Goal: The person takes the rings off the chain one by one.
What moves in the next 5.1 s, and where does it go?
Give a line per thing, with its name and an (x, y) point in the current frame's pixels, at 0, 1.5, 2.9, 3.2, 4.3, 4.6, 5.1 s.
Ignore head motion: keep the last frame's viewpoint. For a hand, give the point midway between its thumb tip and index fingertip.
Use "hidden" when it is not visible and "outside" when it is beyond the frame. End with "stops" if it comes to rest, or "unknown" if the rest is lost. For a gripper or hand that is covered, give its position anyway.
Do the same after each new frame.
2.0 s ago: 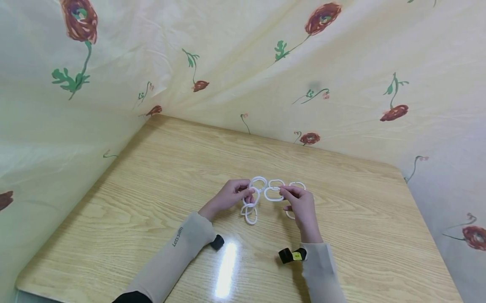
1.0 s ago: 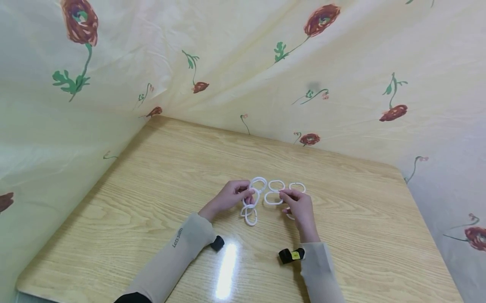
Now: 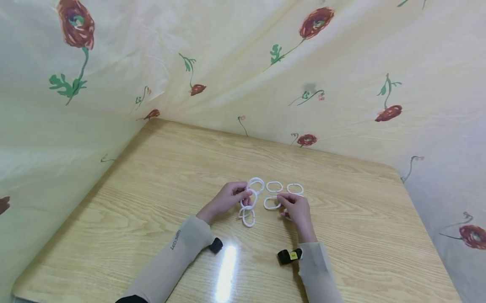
right hand: (286, 197) (290, 199) (288, 191) (285, 190) (268, 194) stops

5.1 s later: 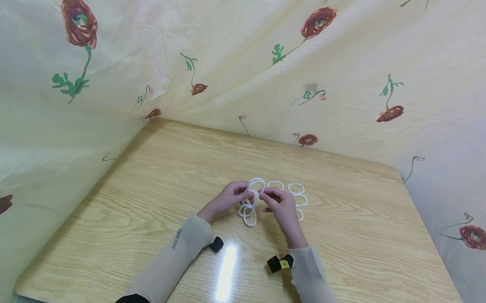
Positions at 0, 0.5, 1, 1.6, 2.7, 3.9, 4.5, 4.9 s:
white plastic ring chain: (248, 207) (247, 203) (245, 198) (243, 192) (242, 187) stops
white plastic ring: (257, 186) (259, 184) (263, 183) (270, 181) (271, 185) stops
white plastic ring: (251, 198) (253, 193) (254, 191) (256, 186) stops
left hand: (260, 196) (260, 199) (264, 196) (262, 189) (258, 183) stops
right hand: (268, 192) (270, 191) (276, 187) (281, 185) stops

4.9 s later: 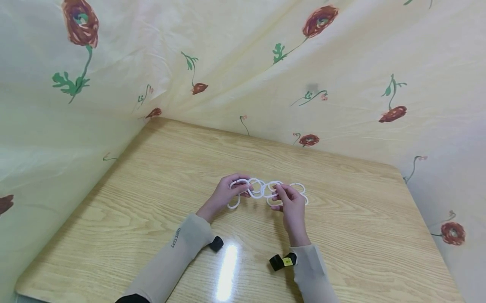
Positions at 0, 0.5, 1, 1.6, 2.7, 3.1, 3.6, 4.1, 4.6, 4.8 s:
white plastic ring: (271, 189) (270, 193) (267, 194) stops

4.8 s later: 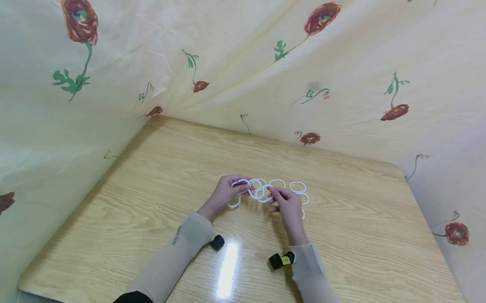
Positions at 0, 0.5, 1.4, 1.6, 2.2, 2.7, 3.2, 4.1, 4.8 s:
white plastic ring: (265, 194) (265, 193) (265, 194) (266, 194) (267, 194) (269, 193) (269, 195) (264, 201) (257, 202)
right hand: (277, 189) (278, 188) (278, 189) (279, 190) (280, 190) (282, 188) (283, 191) (277, 200) (274, 204)

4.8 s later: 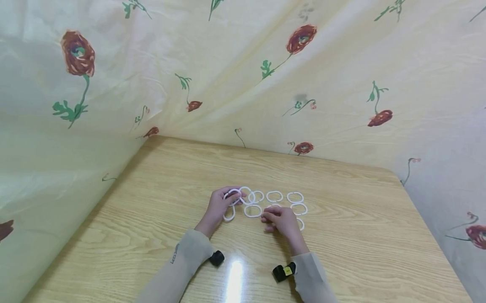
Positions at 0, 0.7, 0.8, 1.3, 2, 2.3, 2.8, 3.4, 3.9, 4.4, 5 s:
white plastic ring: (247, 196) (252, 202) (253, 204) (255, 203) (260, 201) (260, 201) (259, 199) (259, 199) (259, 200) (258, 202) (256, 205)
left hand: (249, 192) (255, 198) (256, 199) (257, 202) (258, 206) (256, 202) (252, 199) (250, 197) (250, 196) (251, 198) (254, 202)
right hand: (271, 213) (265, 209) (264, 210) (267, 208) (272, 204) (273, 203) (271, 200) (273, 199) (273, 199) (272, 200) (270, 202)

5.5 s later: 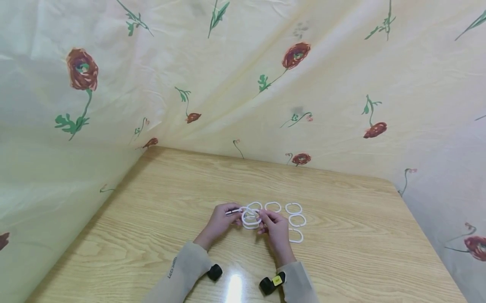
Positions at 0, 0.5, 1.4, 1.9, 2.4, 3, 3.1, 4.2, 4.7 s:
white plastic ring: (251, 217) (252, 217) (252, 220) (252, 220) (252, 220) (253, 218) (255, 216) (273, 225) (274, 232)
right hand: (267, 213) (267, 213) (266, 213) (265, 214) (265, 214) (266, 212) (268, 211) (285, 219) (285, 225)

